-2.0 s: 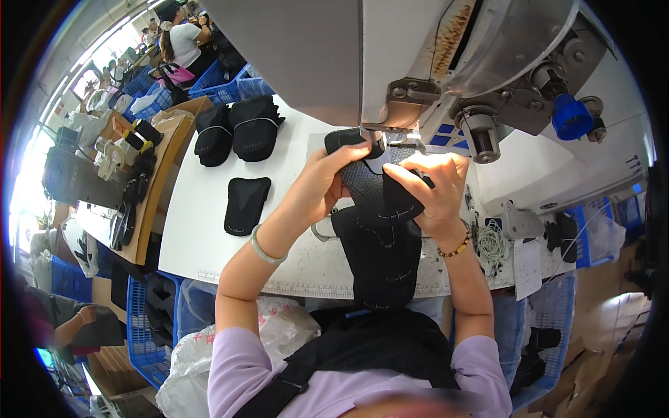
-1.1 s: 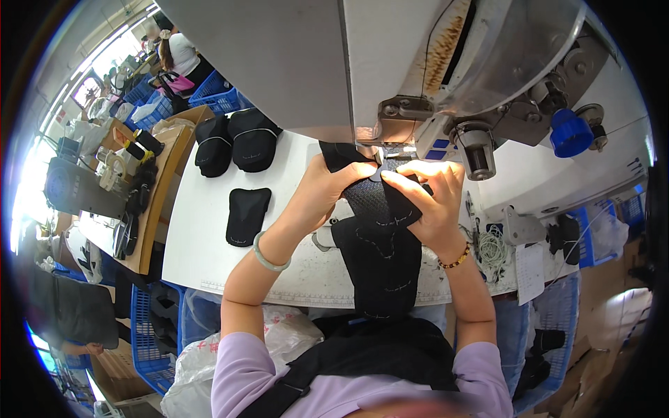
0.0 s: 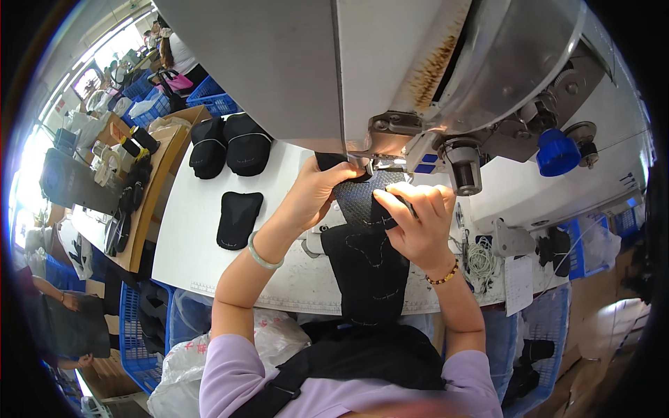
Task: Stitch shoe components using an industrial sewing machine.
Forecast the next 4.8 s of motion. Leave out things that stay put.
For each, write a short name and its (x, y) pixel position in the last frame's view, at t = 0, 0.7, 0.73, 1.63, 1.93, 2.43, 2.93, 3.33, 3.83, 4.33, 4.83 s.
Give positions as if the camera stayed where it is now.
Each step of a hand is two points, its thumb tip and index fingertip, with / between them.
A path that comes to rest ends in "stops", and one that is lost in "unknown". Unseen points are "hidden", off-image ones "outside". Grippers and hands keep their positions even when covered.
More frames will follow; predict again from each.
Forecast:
black and grey mesh shoe tongue: (363, 188) (361, 189) (362, 190) (366, 187) (362, 188) (356, 192) (362, 196) (375, 197) (381, 195) (383, 197) (376, 194)
small black overlay patch: (386, 210) (399, 204) (400, 203) hidden hidden hidden hidden hidden hidden hidden hidden
small black overlay patch: hidden hidden hidden hidden hidden hidden hidden hidden (421, 211) (412, 209) (396, 205)
left hand: (354, 164)/(362, 159) (355, 170)/(363, 171) (355, 170)/(363, 171) (334, 179)/(348, 172) (346, 171)/(351, 165) (351, 184)/(357, 178) (330, 192)/(339, 186) (347, 217)/(364, 184) (357, 210)/(372, 193) (357, 212)/(373, 196) (351, 196)/(368, 185)
right hand: (386, 216)/(378, 196) (402, 208)/(391, 189) (403, 207)/(392, 188) (419, 180)/(419, 166) (421, 179)/(425, 164) (428, 181)/(432, 168) (399, 209)/(395, 221) (395, 210)/(385, 228) (411, 211)/(414, 205) (399, 205)/(401, 200) (399, 205)/(393, 199)

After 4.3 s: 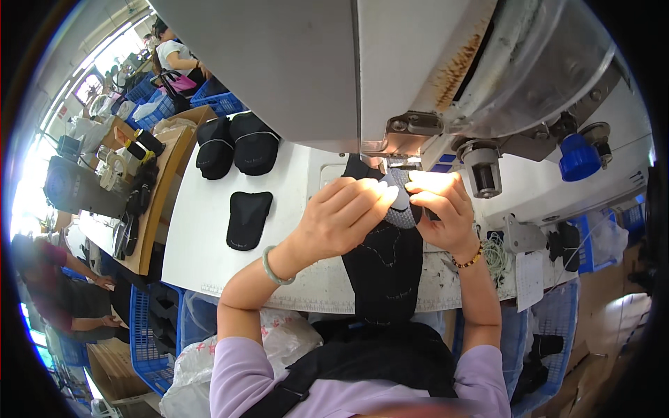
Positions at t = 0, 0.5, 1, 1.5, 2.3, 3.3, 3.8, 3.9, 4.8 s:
black and grey mesh shoe tongue: (396, 195) (388, 192) (376, 186) (363, 175) (393, 174) (376, 174) (374, 181) (373, 181) (383, 182)
small black overlay patch: (425, 207) (409, 203) (394, 182) (380, 174) hidden hidden (394, 179) (392, 177) hidden
left hand: (370, 210)/(386, 195) (364, 194)/(381, 183) (358, 181)/(371, 173) (349, 171)/(361, 161) (385, 173)/(387, 164) (357, 173)/(369, 162) (354, 174)/(365, 166) (349, 172)/(363, 164) (349, 187)/(367, 176)
right hand: (411, 203)/(414, 198) (412, 203)/(406, 197) (399, 202)/(392, 192) (391, 189)/(386, 176) (413, 184)/(409, 173) (401, 189)/(394, 177) (400, 198)/(394, 182) (399, 197)/(393, 180) (398, 203)/(392, 193)

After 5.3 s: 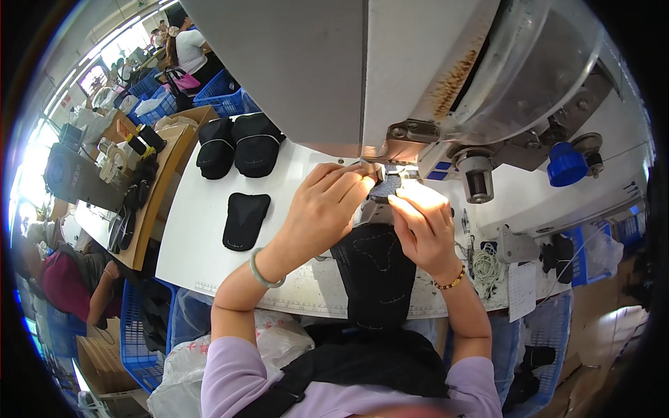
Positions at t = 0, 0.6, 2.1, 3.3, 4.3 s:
black and grey mesh shoe tongue: (385, 188) (366, 194) (378, 199) (357, 177) (356, 190)
left hand: (348, 197)/(369, 182) (355, 200)/(367, 179) (348, 208)/(372, 182) (356, 158)/(363, 150) (358, 168)/(372, 158)
right hand: (398, 212)/(394, 201) (406, 211)/(403, 200) (393, 227)/(391, 215) (390, 201)/(390, 188) (397, 203)/(397, 189)

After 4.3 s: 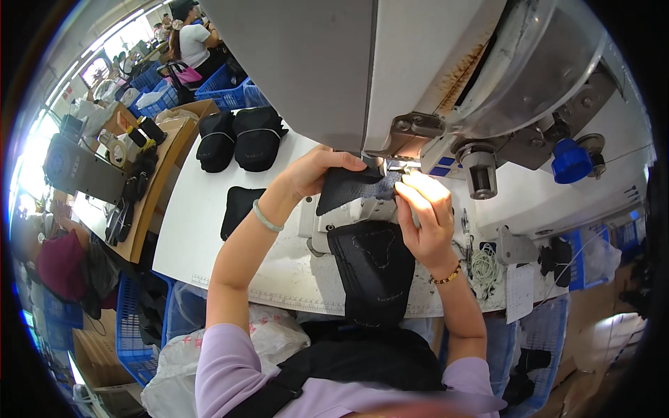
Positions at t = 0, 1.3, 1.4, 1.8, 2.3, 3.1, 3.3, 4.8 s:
black and grey mesh shoe tongue: (358, 186) (371, 200) (378, 201) (384, 204) (385, 196) (375, 190) (376, 195) (250, 216)
left hand: (360, 164)/(374, 155) (371, 196)/(376, 190) (379, 202)/(383, 196) (389, 205)/(388, 199) (382, 187)/(376, 176) (361, 170)/(370, 170) (356, 166)/(366, 168) (361, 250)/(348, 223)
right hand: (398, 200)/(398, 186) (402, 220)/(399, 205) (404, 219)/(403, 204) (410, 217)/(411, 202) (418, 215)/(406, 200) (401, 219)/(395, 205) (412, 214)/(412, 204) (410, 246)/(418, 247)

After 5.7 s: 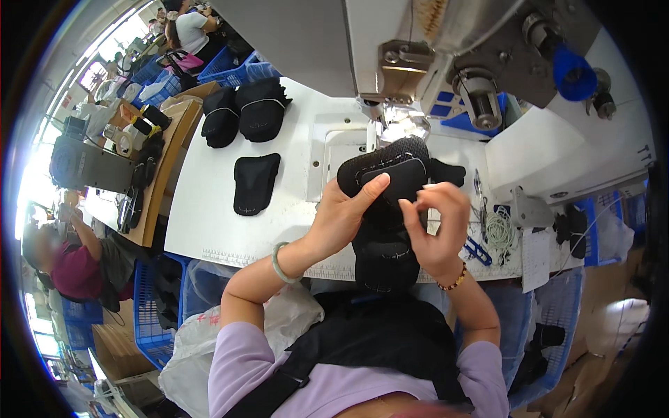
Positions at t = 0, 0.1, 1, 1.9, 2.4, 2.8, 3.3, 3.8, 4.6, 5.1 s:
black and grey mesh shoe tongue: (378, 182) (379, 181) (378, 179) (360, 154) (353, 154) (368, 144) stops
small black overlay patch: (396, 179) (395, 178) (387, 169) (389, 177) (382, 189) (405, 169) (408, 170) (413, 172) (404, 173) (399, 172)
left hand: (382, 176)/(392, 171) (382, 176)/(391, 172) (380, 175)/(390, 175) (345, 128)/(358, 124) (343, 129)/(349, 124) (356, 115)/(366, 110) (366, 114)/(376, 110) (372, 124)/(379, 131) (372, 130)/(379, 126) (373, 130)/(378, 125)
right hand: (402, 202)/(415, 196) (404, 197)/(419, 190) (394, 183)/(411, 191) (392, 169)/(380, 147) (384, 186)/(373, 156) (391, 169)/(390, 138) (394, 174)/(397, 139) (405, 170)/(404, 150) (407, 171)/(394, 148) (406, 172)/(389, 147)

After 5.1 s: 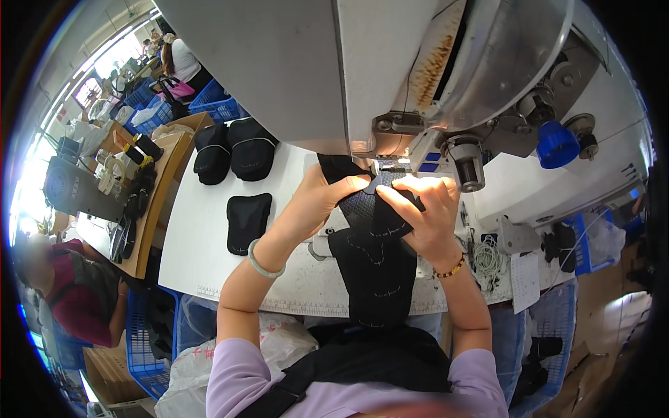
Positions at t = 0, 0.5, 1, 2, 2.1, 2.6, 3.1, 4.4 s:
small black overlay patch: (390, 214) (396, 209) (390, 203) (421, 196) (423, 194) hidden hidden hidden
left hand: (365, 176)/(369, 169) (366, 176)/(368, 171) (359, 168)/(369, 162) (365, 175)/(369, 177) (360, 176)/(365, 175) (354, 165)/(360, 163) (351, 173)/(357, 164) (349, 212)/(358, 188)
right hand: (396, 213)/(380, 191) (395, 215)/(386, 188) (398, 214)/(382, 189) (419, 192)/(414, 179) (420, 191)/(418, 181) (426, 191)/(431, 183) (433, 182)/(439, 170) (398, 213)/(387, 231)

